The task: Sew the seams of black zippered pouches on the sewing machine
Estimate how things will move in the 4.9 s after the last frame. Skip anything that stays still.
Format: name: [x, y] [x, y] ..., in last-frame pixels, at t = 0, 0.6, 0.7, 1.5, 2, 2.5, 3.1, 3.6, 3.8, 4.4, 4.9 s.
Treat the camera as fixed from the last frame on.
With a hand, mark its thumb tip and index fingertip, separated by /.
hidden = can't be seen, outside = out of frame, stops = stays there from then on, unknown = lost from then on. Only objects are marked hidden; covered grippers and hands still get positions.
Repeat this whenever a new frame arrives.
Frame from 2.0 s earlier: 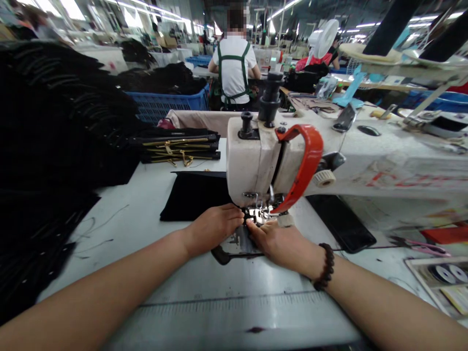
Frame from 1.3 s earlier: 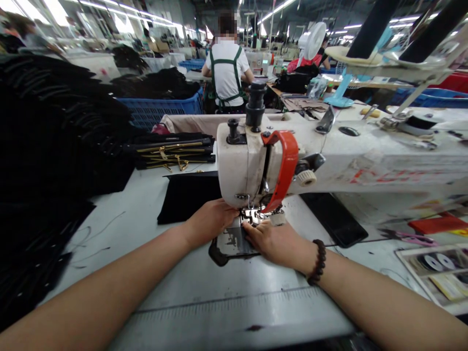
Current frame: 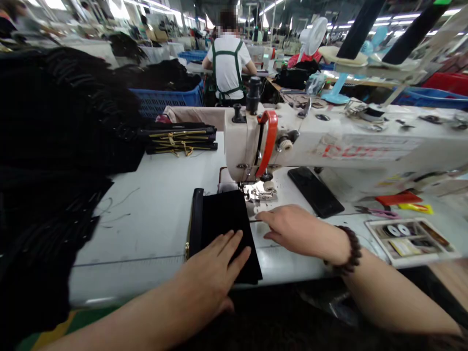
black zippered pouch: [223, 232] [224, 238] [223, 237] [222, 238] [223, 238] [222, 240] [220, 238] [218, 237] [218, 236] [220, 227] [220, 209]
left hand: [233, 296]/[246, 245] [224, 275]/[242, 258] [221, 277]/[243, 262] [224, 285]/[245, 273] [224, 287]/[246, 276] [236, 291]/[250, 271] [231, 298]/[251, 275] [227, 302]/[250, 273] [230, 302]/[251, 274] [236, 282]/[250, 261] [234, 247]/[245, 237]
right hand: [265, 234]/[257, 223] [259, 280]/[255, 273] [258, 282]/[253, 278] [261, 292]/[265, 293] [261, 287]/[263, 286] [261, 289]/[256, 283] [265, 241]/[256, 230] [252, 230]/[243, 221] [252, 232]/[246, 224] [251, 228]/[244, 219] [250, 222]/[242, 212]

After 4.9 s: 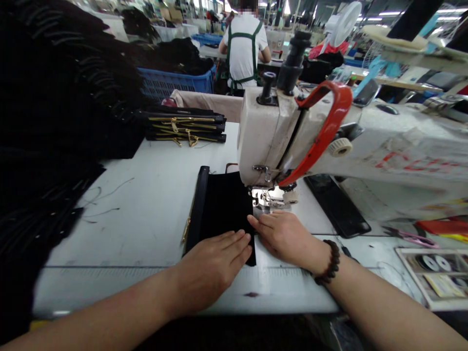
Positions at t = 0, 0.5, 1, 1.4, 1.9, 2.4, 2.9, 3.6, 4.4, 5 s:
black zippered pouch: [223, 213] [222, 195] [224, 192] [224, 193] [225, 192] [224, 191] [223, 182] [223, 167] [212, 176] [203, 223]
left hand: [238, 264]/[251, 250] [240, 235]/[251, 225] [243, 231]/[249, 222] [237, 227]/[246, 221] [238, 229]/[246, 226] [238, 230]/[247, 224] [239, 217]/[245, 213] [239, 197]/[246, 196] [236, 203]/[238, 201] [245, 253]/[248, 231]
right hand: [257, 232]/[249, 218] [258, 225]/[251, 212] [262, 230]/[256, 222] [259, 232]/[255, 225] [258, 236]/[257, 230] [257, 241]/[255, 233] [252, 231]/[250, 218] [249, 225]/[247, 207] [250, 226]/[247, 206] [262, 227]/[254, 214]

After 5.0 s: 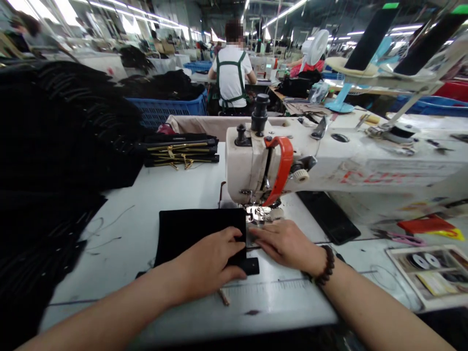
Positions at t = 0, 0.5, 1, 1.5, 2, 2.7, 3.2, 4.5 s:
black zippered pouch: [201, 244] [197, 251] [201, 250] [201, 235] [202, 219] [203, 207] [205, 218] [205, 210]
left hand: [243, 270]/[245, 247] [245, 272]/[247, 253] [235, 274]/[249, 257] [233, 254]/[246, 241] [234, 236]/[244, 225] [232, 218]/[241, 214] [234, 233]/[245, 227] [231, 231]/[243, 226]
right hand: [258, 242]/[249, 230] [257, 265]/[254, 250] [260, 271]/[262, 258] [256, 253]/[258, 241] [256, 235]/[257, 230] [250, 226]/[250, 208] [267, 236]/[265, 227] [255, 232]/[249, 228]

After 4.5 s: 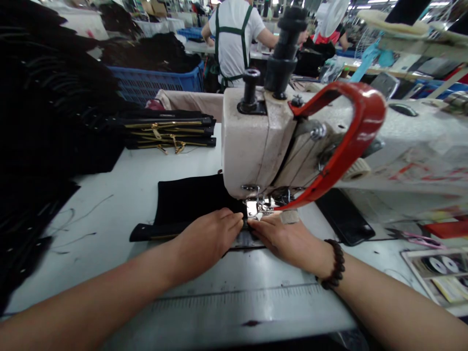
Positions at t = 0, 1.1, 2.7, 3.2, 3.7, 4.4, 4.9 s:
black zippered pouch: [197, 205] [197, 202] [195, 195] [196, 195] [195, 193] hidden outside
left hand: [228, 231]/[243, 224] [235, 226]/[242, 222] [237, 216]/[243, 209] [236, 219]/[243, 213] [235, 218]/[240, 216] [64, 316]/[119, 252] [16, 322]/[88, 256]
right hand: [257, 231]/[249, 225] [261, 227]/[256, 221] [258, 214]/[249, 214] unknown

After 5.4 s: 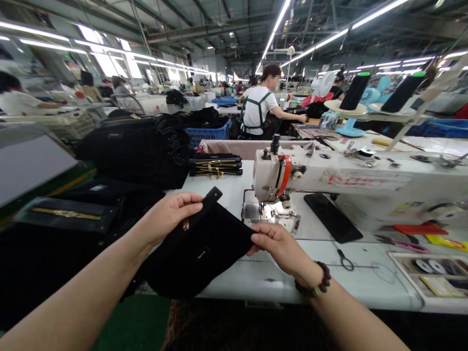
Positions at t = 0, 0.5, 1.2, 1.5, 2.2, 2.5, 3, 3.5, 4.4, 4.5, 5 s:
black zippered pouch: [199, 248] [203, 246] [214, 252] [218, 253] [233, 257] [276, 264] [312, 258] [307, 253] [303, 250] stops
left hand: [206, 209]/[206, 206] [212, 207]/[212, 206] [226, 215]/[226, 216] [230, 218]/[230, 220] [242, 221]/[242, 221] [272, 224]/[268, 221] [289, 224]/[281, 230] [290, 215]/[281, 224] [288, 217]/[279, 227] [288, 217]/[281, 227] [285, 220]/[278, 227]
right hand: [249, 237]/[241, 240] [247, 234]/[239, 222] [245, 232]/[247, 237] [249, 238]/[248, 243] [266, 235]/[265, 239] [317, 228]/[302, 221] [296, 214]/[287, 207] [291, 216]/[280, 215] [290, 229]/[283, 222] [290, 229]/[283, 222] [289, 227]/[287, 225]

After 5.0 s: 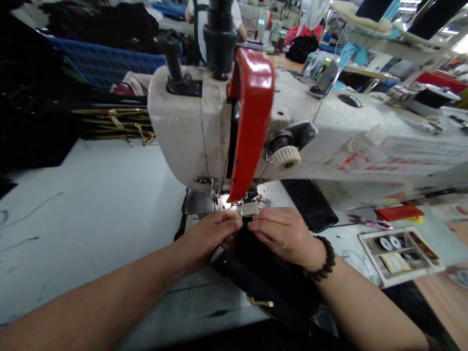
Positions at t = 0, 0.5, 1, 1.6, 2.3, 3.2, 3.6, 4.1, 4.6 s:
black zippered pouch: [269, 279] [275, 274] outside hidden outside [213, 350] [213, 333] outside [284, 234]
left hand: [248, 225]/[238, 230] [246, 224]/[244, 226] [228, 292]/[221, 231] unknown
right hand: [255, 230]/[251, 228] [253, 220]/[240, 214] [278, 332]/[266, 304] unknown

